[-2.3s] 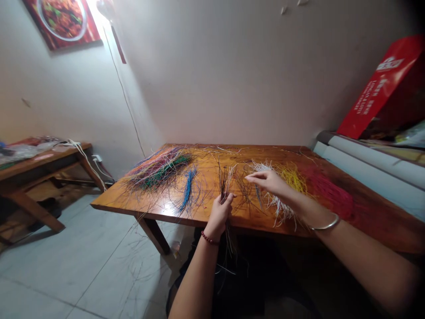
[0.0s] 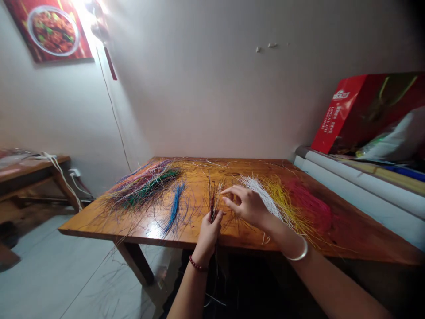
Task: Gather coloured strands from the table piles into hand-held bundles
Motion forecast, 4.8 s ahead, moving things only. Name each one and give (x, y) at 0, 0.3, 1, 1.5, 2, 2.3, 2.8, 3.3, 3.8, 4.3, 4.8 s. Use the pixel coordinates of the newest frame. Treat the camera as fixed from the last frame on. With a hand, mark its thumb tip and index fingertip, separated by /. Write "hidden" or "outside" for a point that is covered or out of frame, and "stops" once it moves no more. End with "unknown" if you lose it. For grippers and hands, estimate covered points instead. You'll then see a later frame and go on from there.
right hand: (225, 198)/(222, 196) (219, 195)/(219, 198) (224, 194)/(221, 195) (227, 193)/(225, 195) (226, 196)/(225, 197) (226, 195)/(223, 196) (230, 194)/(228, 197) (227, 191)/(227, 190) (230, 197)/(225, 195) (230, 194)/(223, 196) (231, 191)/(225, 197)

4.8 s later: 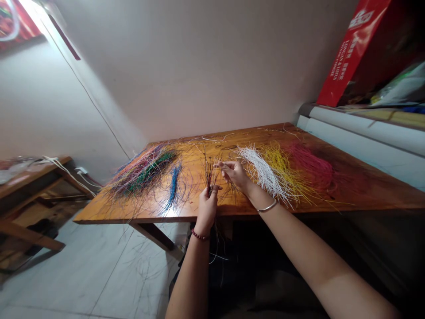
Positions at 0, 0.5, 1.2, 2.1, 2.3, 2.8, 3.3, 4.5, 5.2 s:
bundle of dark brown strands: (209, 186) (210, 187) (210, 186) (203, 188) (203, 188) stops
small bunch of white strands: (215, 173) (216, 173) (217, 174) (217, 175) (217, 175) (216, 175) (215, 175) (227, 160) hidden
left hand: (218, 186)/(221, 189) (220, 187)/(223, 190) (219, 187)/(222, 190) (211, 183)/(212, 189) (210, 184)/(210, 190) stops
right hand: (220, 165)/(217, 172) (218, 167)/(215, 168) (219, 166)/(220, 170) (221, 166)/(222, 169) (220, 166)/(221, 170) (214, 178)/(213, 180) (212, 179)/(210, 181) (224, 163)/(223, 166) unknown

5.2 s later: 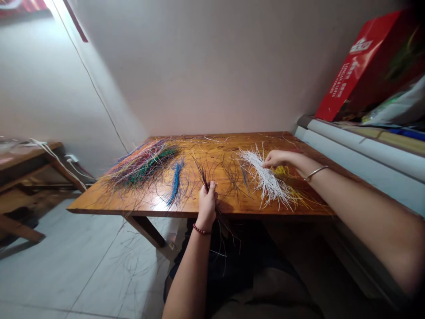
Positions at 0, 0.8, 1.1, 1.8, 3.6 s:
bundle of dark brown strands: (206, 184) (208, 185) (212, 183) (218, 181) (214, 182)
single white strand: hidden hidden hidden (220, 180) (332, 137)
left hand: (217, 182)/(214, 187) (218, 183)/(216, 186) (222, 185)/(222, 183) (224, 190)/(224, 182) (222, 186)/(222, 187)

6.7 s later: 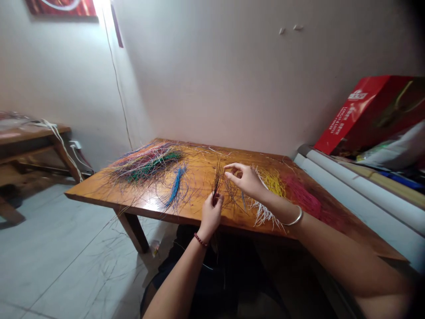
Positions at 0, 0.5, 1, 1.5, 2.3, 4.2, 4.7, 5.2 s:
left hand: (223, 196)/(224, 198) (225, 199)/(226, 202) (226, 199)/(227, 201) (225, 200)/(227, 201) (226, 200)/(227, 201) (219, 192)/(217, 194) (207, 189)/(217, 195) (216, 191)/(215, 195)
right hand: (227, 173)/(224, 169) (227, 175)/(224, 170) (233, 172)/(224, 172) (227, 175)/(230, 174) (232, 173)/(234, 173) (279, 194)/(280, 197) (225, 199)/(223, 191) (216, 192)/(212, 191)

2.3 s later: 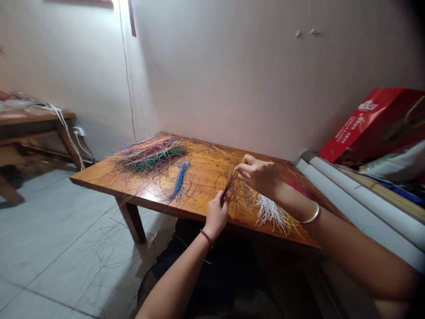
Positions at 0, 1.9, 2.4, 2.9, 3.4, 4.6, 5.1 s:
bundle of dark brown strands: (224, 193) (216, 186) (215, 187) (214, 185) (213, 184) (213, 186) (212, 188)
left hand: (230, 197)/(231, 199) (224, 189)/(221, 191) (213, 185)/(221, 192) (221, 188)/(219, 192) (221, 186)/(218, 193) (220, 188)/(220, 194) (221, 188)/(221, 191)
right hand: (240, 171)/(240, 171) (283, 196)/(283, 200) (230, 196)/(227, 188) (221, 189)/(217, 188) (222, 190)/(219, 189) unknown

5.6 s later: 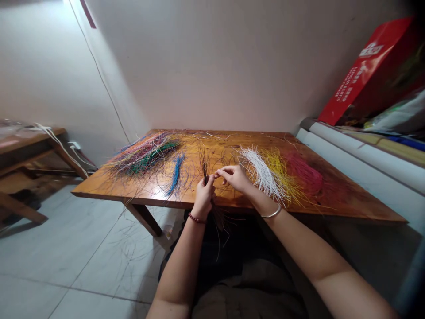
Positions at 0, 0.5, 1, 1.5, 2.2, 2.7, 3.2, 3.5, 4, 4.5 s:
bundle of dark brown strands: (206, 177) (205, 177) (197, 177) (155, 182) (204, 173) (210, 174) (208, 174) stops
thin orange strand: (214, 176) (274, 145) (262, 156) (212, 155) hidden hidden hidden hidden hidden hidden
left hand: (214, 176)/(217, 178) (214, 175)/(214, 179) (204, 173)/(205, 178) (160, 179)/(165, 183) (213, 170)/(211, 174) (219, 173)/(217, 177) (217, 174)/(215, 177) (216, 173)/(215, 176) (216, 172)/(215, 176) (212, 172)/(213, 176)
right hand: (217, 171)/(216, 176) (290, 139)/(283, 142) (266, 148)/(263, 153) (212, 152)/(212, 156) (216, 167)/(210, 166) (222, 161)/(217, 161) (232, 151)/(229, 154) (225, 157)/(224, 163) (223, 157)/(221, 161) (240, 148)/(234, 150)

